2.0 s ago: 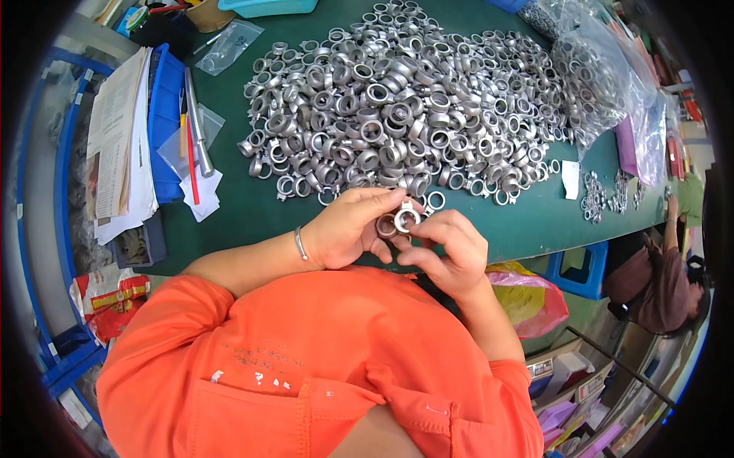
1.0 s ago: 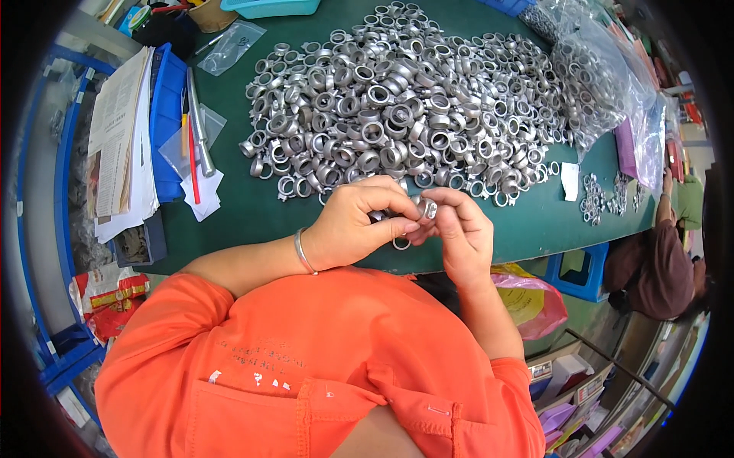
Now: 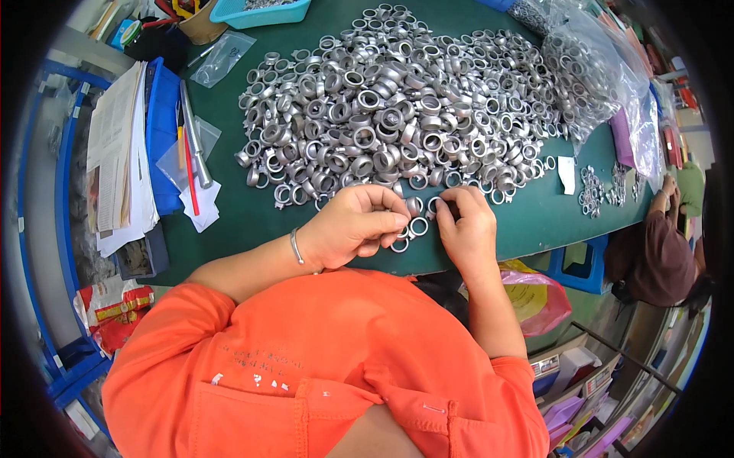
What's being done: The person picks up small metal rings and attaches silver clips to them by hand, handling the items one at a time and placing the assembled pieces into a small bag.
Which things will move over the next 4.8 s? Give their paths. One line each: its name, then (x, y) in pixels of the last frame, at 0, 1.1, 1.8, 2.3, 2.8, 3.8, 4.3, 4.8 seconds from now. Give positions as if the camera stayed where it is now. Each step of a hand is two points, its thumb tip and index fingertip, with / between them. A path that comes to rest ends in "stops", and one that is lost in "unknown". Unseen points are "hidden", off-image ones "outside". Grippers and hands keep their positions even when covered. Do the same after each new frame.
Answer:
silver metal ring: (413, 206) hidden (413, 206) (433, 206) (422, 228) hidden hidden hidden
silver metal ring: hidden hidden hidden hidden hidden (441, 230) (427, 219) (434, 227)
left hand: (401, 219)/(403, 218) (415, 233)/(414, 223) (387, 192)/(393, 197) (398, 204)/(403, 202) (412, 195)/(417, 200) (378, 152)/(394, 148) (388, 194)/(394, 183) (410, 240)/(419, 228)
right hand: (441, 202)/(449, 198) (452, 207)/(436, 199) (426, 210)/(434, 199) (427, 222)/(434, 213) (429, 225)/(428, 210) (526, 295)/(521, 297) (432, 231)/(427, 222) (424, 239)/(435, 234)

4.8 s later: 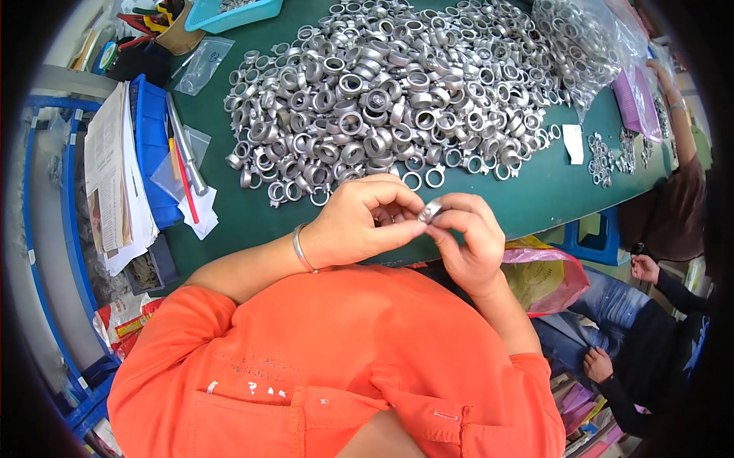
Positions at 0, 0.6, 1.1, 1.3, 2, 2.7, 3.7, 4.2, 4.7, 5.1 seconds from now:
silver metal ring: (430, 212) (425, 209) (410, 211) (406, 204) (387, 214) hidden hidden hidden hidden hidden
silver metal ring: (435, 177) (435, 177) (438, 179) (437, 191) (439, 212) hidden hidden hidden hidden hidden
silver metal ring: hidden hidden hidden hidden hidden (414, 192) (425, 204) (409, 201) stops
bunch of silver rings: hidden hidden hidden hidden hidden (371, 201) (380, 213) (371, 210) stops
left hand: (411, 227)/(420, 213) (407, 209)/(424, 201) (409, 216)/(413, 178) (405, 211)/(410, 183) (420, 229)/(427, 211) (399, 205)/(397, 200) (408, 219)/(412, 202) (392, 209)/(396, 194) stops
right hand: (427, 224)/(436, 218) (433, 227)/(452, 221) (435, 192)/(441, 185) (437, 209)/(445, 202) (440, 224)/(445, 218) (423, 204)/(426, 196) (425, 196)/(426, 183) (435, 194)/(434, 192) (443, 187)/(441, 175) (417, 199)/(425, 178)

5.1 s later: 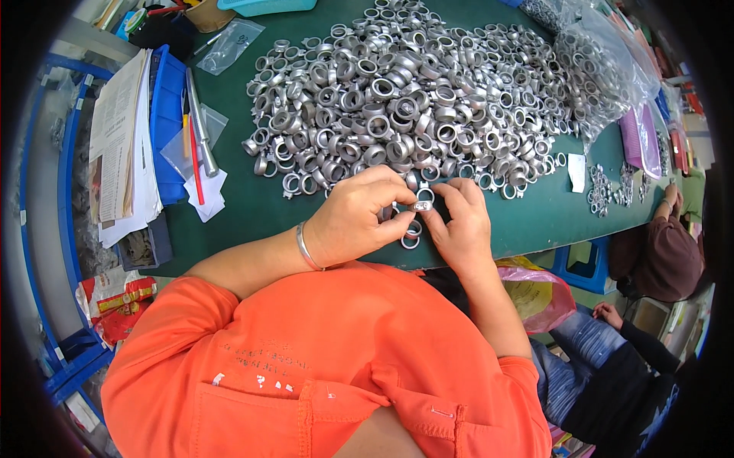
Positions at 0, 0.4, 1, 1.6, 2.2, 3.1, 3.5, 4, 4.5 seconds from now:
silver metal ring: (420, 206) (406, 206) (423, 226) (422, 229) hidden hidden hidden hidden hidden
silver metal ring: (425, 196) (429, 208) (435, 211) (441, 216) (428, 208) hidden hidden hidden hidden
silver metal ring: hidden hidden hidden hidden hidden hidden (432, 197) (457, 205) (457, 213)
bunch of silver rings: (388, 212) (376, 197) (389, 210) (391, 206) (393, 201) (378, 182) (375, 188) (360, 180) (356, 187)
left hand: (407, 213)/(413, 199) (399, 204)/(410, 195) (418, 222)/(422, 218) (414, 221)/(424, 215) (414, 206)/(416, 200) (398, 163)/(407, 154) (394, 176)/(404, 172) (386, 178)/(393, 171) (385, 186)/(392, 181)
right hand: (426, 207)/(437, 189) (439, 201)/(437, 195) (438, 209)/(432, 202) (444, 211)/(451, 204) (427, 214)/(430, 192) (516, 134)/(515, 123) (429, 204)/(437, 187) (475, 202)/(446, 184) (416, 234)/(418, 224)

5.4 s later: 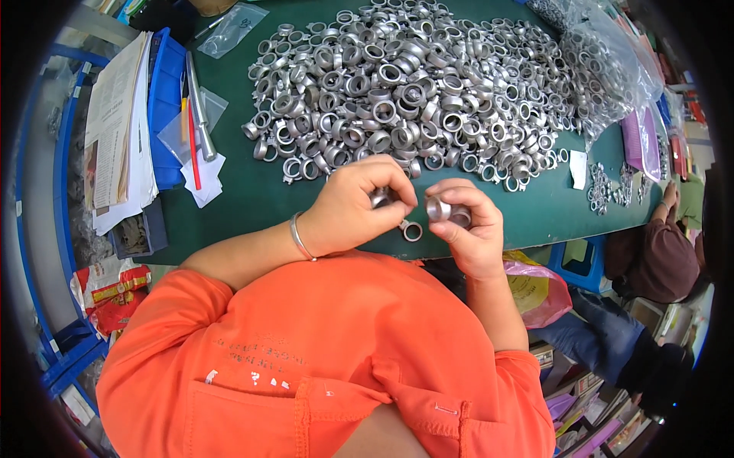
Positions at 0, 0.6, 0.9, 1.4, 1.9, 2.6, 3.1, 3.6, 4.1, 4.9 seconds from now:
silver metal ring: (412, 231) (410, 222) (425, 217) (420, 218) (425, 204) hidden hidden hidden hidden hidden
bunch of silver rings: (382, 197) (364, 180) (380, 196) (380, 221) (383, 206) (355, 179) (372, 198) (372, 199) (370, 198) (358, 189)
silver metal ring: hidden hidden hidden hidden hidden (406, 199) (418, 195) (414, 195) (413, 197) (581, 81)
small bunch of silver rings: hidden hidden (456, 234) (452, 235) (445, 224) (433, 216) (434, 215) (428, 215) (426, 220) hidden
left hand: (399, 205)/(405, 203) (390, 191)/(390, 184) (408, 213)/(409, 206) (413, 193)/(405, 219) (410, 220)/(414, 210) (388, 187)/(385, 183) (404, 209)/(405, 200) (404, 214)/(402, 204) (402, 213)/(401, 206) (388, 200)/(385, 192)
right hand: (431, 229)/(441, 198) (414, 238)/(418, 229) (425, 234)/(429, 226) (422, 233)/(428, 227) (440, 207)/(435, 189) (406, 220)/(409, 209) (439, 179)/(417, 185) (438, 173)/(405, 192) (427, 182)/(409, 196) (588, 84)/(587, 75)

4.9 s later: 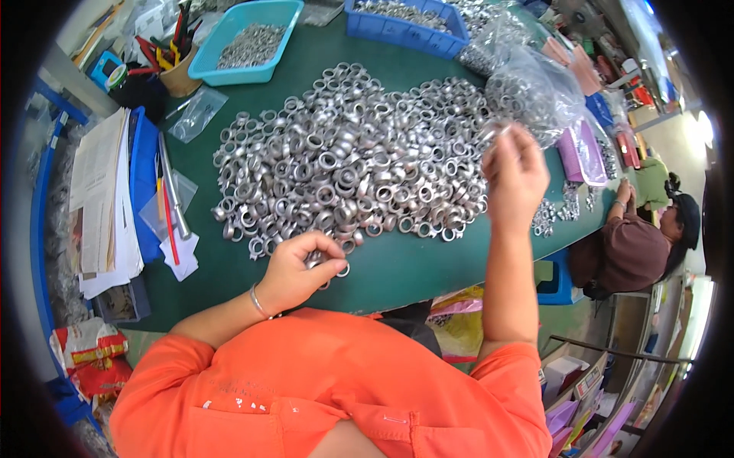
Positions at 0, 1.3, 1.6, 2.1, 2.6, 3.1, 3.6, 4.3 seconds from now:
silver metal ring: hidden (337, 285) (337, 285) (345, 308) (353, 343) (340, 352) (311, 328) hidden
silver metal ring: hidden (345, 270) (345, 270) (345, 270) (345, 270) (345, 270) (345, 270) (353, 295)
left hand: (340, 266)/(337, 260) (338, 255)/(340, 250) (320, 279)/(322, 273) (343, 311)/(344, 304) (345, 331)/(342, 328) (344, 341)/(344, 328) (324, 317)/(334, 302) (332, 317)/(331, 313)
right hand: (500, 135)/(502, 125) (500, 320)/(501, 317) (381, 289)/(373, 281) (354, 305)/(355, 302) (364, 336)/(369, 308) (354, 340)/(365, 338) (358, 299)/(354, 292) (361, 293)/(341, 287)

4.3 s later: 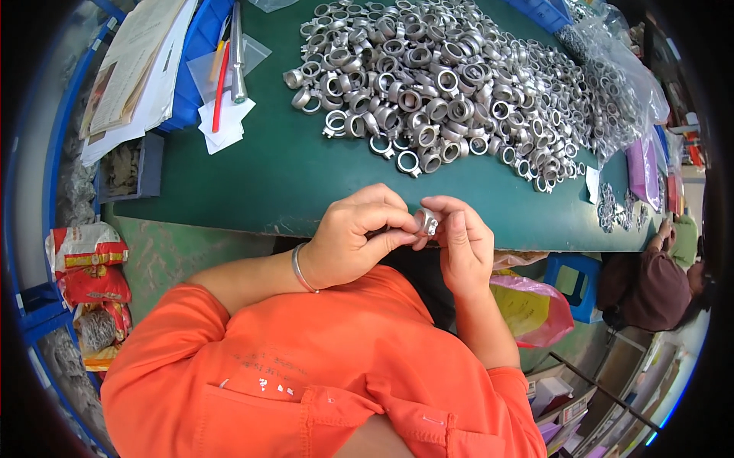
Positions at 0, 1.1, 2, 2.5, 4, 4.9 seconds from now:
silver metal ring: hidden hidden hidden hidden (433, 163) (431, 187)
bunch of silver rings: hidden (396, 176) (391, 192) (385, 169) (386, 157) (390, 179)
left hand: (409, 236)/(411, 229) (428, 189)/(429, 186) (424, 202)/(419, 201) (421, 183)/(422, 179) (416, 170)/(421, 164) (417, 195)/(425, 179)
right hand: (456, 211)/(429, 201) (433, 201)/(437, 195) (429, 158)/(433, 146) (434, 188)/(437, 177) (436, 181)/(435, 173) (429, 194)/(447, 179)

